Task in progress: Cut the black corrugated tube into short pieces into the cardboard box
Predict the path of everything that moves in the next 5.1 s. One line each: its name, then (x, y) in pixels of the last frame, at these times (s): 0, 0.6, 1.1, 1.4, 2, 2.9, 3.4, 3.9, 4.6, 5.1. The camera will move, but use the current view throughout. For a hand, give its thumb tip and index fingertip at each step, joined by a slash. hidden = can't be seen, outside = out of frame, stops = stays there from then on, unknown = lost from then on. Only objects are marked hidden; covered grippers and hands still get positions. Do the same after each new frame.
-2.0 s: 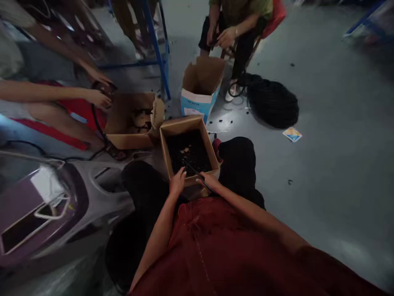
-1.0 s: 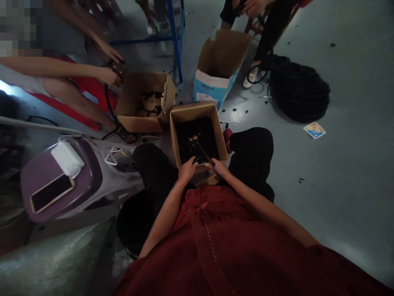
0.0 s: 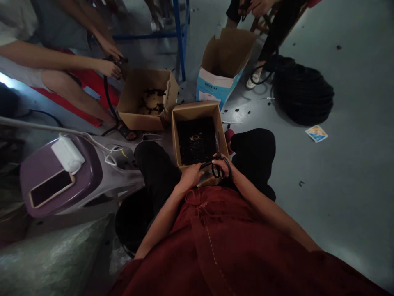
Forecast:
large black scissors: (219, 157) (219, 155) (217, 150) (216, 152) (206, 165) (208, 165) (207, 164) (210, 157) (209, 155) (207, 167)
black corrugated tube: (205, 165) (205, 166) (200, 169) (197, 161) (190, 157) (194, 160) (193, 160) (197, 160) (194, 164) (193, 163)
left hand: (203, 173)/(203, 165) (207, 169)/(207, 168) (204, 163)/(206, 169) (197, 160)/(198, 164) (192, 155)/(195, 156) (195, 158)/(199, 158) (194, 157)/(197, 158) (197, 161)/(201, 158) (197, 161)/(198, 164) (196, 159)/(198, 161)
right hand: (212, 162)/(214, 157) (211, 157)/(213, 154) (210, 156)/(209, 149) (208, 158)/(210, 153) (203, 171)/(204, 171) (206, 170)/(208, 171) (206, 170)/(207, 170) (203, 157)/(205, 158) (203, 159)/(206, 158) (204, 172)/(204, 172)

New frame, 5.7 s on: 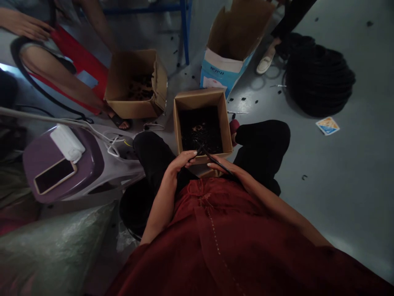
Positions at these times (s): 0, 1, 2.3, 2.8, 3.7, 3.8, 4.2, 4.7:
large black scissors: (213, 160) (211, 156) (214, 146) (219, 137) (214, 157) stops
black corrugated tube: (196, 153) (197, 153) (203, 159) (207, 152) (192, 148) (193, 148) (197, 149) (199, 152)
left hand: (198, 152)/(201, 155) (200, 151)/(202, 154) (207, 161)/(205, 165) (207, 156)/(205, 163) (193, 148)/(195, 147) (193, 148)/(196, 147) (198, 150)/(200, 148) (200, 151)/(202, 148)
right hand: (208, 166)/(206, 160) (211, 164)/(210, 161) (208, 150)/(209, 147) (211, 142)/(212, 137) (208, 162)/(210, 158) (207, 165)/(208, 159) (206, 164)/(207, 157) (206, 163)/(207, 155)

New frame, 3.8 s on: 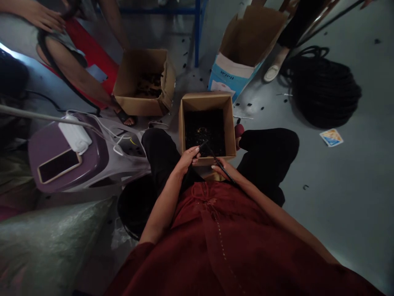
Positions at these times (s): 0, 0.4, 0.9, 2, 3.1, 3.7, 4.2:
large black scissors: (217, 161) (218, 163) (219, 161) (218, 159) (221, 154) (223, 152) (224, 152)
black corrugated tube: (200, 149) (204, 150) (205, 153) (205, 154) (205, 163) (209, 160) (210, 161)
left hand: (201, 149)/(202, 148) (205, 151)/(206, 149) (206, 152)/(208, 150) (208, 153)/(209, 155) (210, 159)/(211, 161) (210, 165)/(212, 163) unknown
right hand: (212, 167)/(213, 161) (211, 166)/(212, 159) (211, 165)/(212, 157) (217, 165)/(215, 161) (215, 157)/(215, 157) (215, 157)/(216, 151) (218, 155)/(219, 151)

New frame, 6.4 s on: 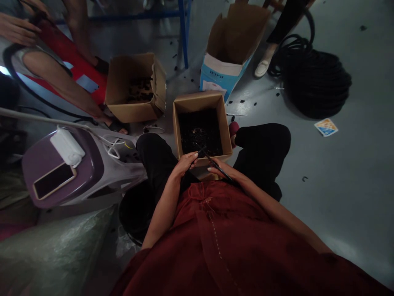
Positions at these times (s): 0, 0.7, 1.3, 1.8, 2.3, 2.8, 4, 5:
large black scissors: (213, 164) (212, 162) (210, 161) (216, 157) (217, 155) (218, 152) (217, 157) (217, 161)
black corrugated tube: (198, 155) (199, 156) (198, 156) (199, 156) (199, 169) (207, 164) (198, 149) (200, 150)
left hand: (200, 154)/(202, 156) (202, 154)/(201, 160) (201, 154)/(199, 159) (201, 154)/(202, 158) (207, 163)/(210, 158) (210, 167)/(212, 166) (199, 150)/(199, 145) (201, 152)/(202, 147)
right hand: (208, 170)/(207, 162) (209, 167)/(209, 165) (210, 167)/(209, 165) (211, 161)/(212, 161) (211, 157)/(212, 158) (211, 158)/(213, 154) (210, 159)/(213, 158) (210, 166)/(211, 159)

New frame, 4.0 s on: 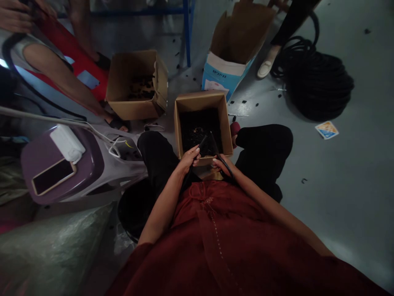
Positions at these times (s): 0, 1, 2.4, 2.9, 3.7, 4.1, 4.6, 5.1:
left hand: (201, 149)/(201, 145) (202, 151)/(203, 146) (202, 153)/(205, 155) (202, 152)/(204, 156) (200, 152)/(202, 156) (199, 150)/(201, 152) (198, 147)/(200, 149) (202, 149)/(203, 148)

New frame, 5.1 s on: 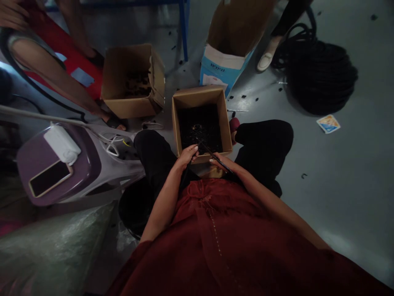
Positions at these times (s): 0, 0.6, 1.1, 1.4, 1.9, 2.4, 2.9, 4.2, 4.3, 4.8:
large black scissors: (215, 158) (215, 159) (215, 158) (213, 157) (213, 157) (215, 154) (218, 151) (219, 150) (218, 155) (216, 158)
black corrugated tube: (197, 149) (200, 149) (200, 149) (199, 149) (197, 149) (195, 156) (199, 158) (198, 153) stops
left hand: (199, 147)/(201, 146) (201, 149)/(204, 148) (201, 149)/(204, 147) (201, 149)/(203, 148) (200, 148)/(201, 151) (200, 151)/(204, 149) (204, 155)/(207, 148) (202, 151)/(204, 149) stops

